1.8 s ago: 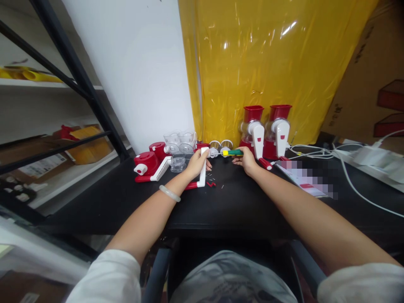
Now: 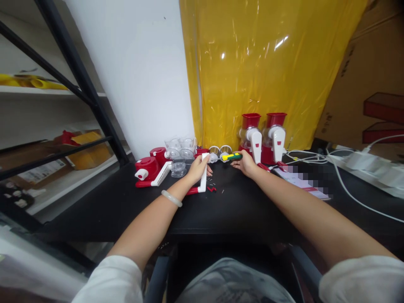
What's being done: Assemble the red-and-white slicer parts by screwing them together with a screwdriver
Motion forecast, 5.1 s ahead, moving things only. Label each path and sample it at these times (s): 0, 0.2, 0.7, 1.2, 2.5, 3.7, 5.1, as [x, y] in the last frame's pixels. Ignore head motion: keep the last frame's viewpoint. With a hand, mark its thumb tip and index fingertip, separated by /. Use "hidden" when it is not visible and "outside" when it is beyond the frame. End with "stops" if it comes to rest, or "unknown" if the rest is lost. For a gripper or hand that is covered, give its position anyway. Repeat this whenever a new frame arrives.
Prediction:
right hand: [239, 152]/[234, 152] [237, 154]/[235, 156] [242, 149]/[240, 158] [242, 156]/[241, 156] [240, 152]/[241, 157] [245, 148]/[242, 160] [244, 157]/[240, 155]

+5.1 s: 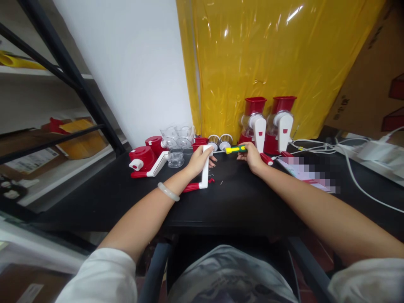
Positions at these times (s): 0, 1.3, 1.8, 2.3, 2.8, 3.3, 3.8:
right hand: [245, 147]/[241, 145] [243, 146]/[240, 145] [242, 141]/[243, 147] [246, 141]/[240, 146] [243, 145]/[239, 146] [244, 138]/[243, 150] [246, 138]/[242, 149]

